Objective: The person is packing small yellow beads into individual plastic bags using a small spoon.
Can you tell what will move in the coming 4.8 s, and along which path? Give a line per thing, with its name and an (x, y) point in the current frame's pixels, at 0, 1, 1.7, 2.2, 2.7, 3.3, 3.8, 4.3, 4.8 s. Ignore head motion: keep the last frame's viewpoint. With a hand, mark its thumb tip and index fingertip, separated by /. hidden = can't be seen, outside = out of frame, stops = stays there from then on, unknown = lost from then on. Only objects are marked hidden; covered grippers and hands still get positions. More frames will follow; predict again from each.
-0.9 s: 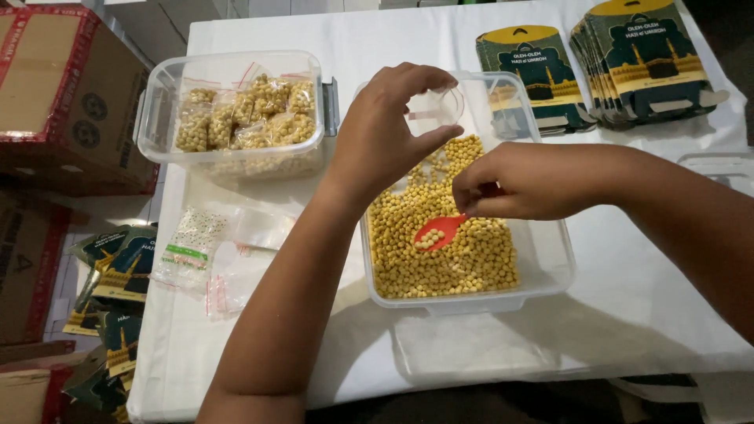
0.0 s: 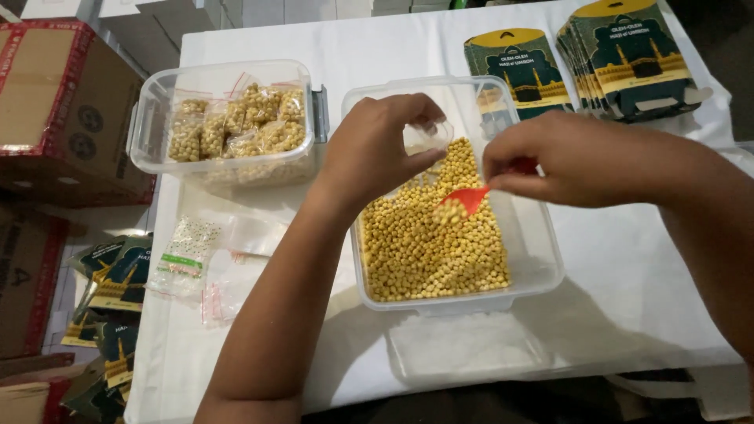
small red plastic spoon: (481, 193) (513, 126) (433, 254) (490, 190) (441, 233) (486, 196) (531, 119) (521, 117) (498, 157)
small clear zip bag: (428, 138) (435, 151) (430, 122) (431, 129) (434, 130) (432, 135) (437, 146) (439, 145) (436, 138)
left hand: (446, 156)/(438, 123) (457, 173)/(451, 137) (455, 133)/(437, 96) (457, 147)/(439, 108) (460, 151)/(444, 114) (460, 152)/(444, 116) (463, 162)/(454, 127) (466, 168)/(456, 126) (461, 158)/(448, 119)
right hand: (496, 191)/(506, 198) (536, 115)/(563, 120) (457, 241)/(445, 249) (509, 184)/(503, 188) (469, 230)/(445, 226) (503, 191)/(497, 196) (559, 115)/(552, 109) (545, 106)/(551, 109) (520, 153)/(528, 171)

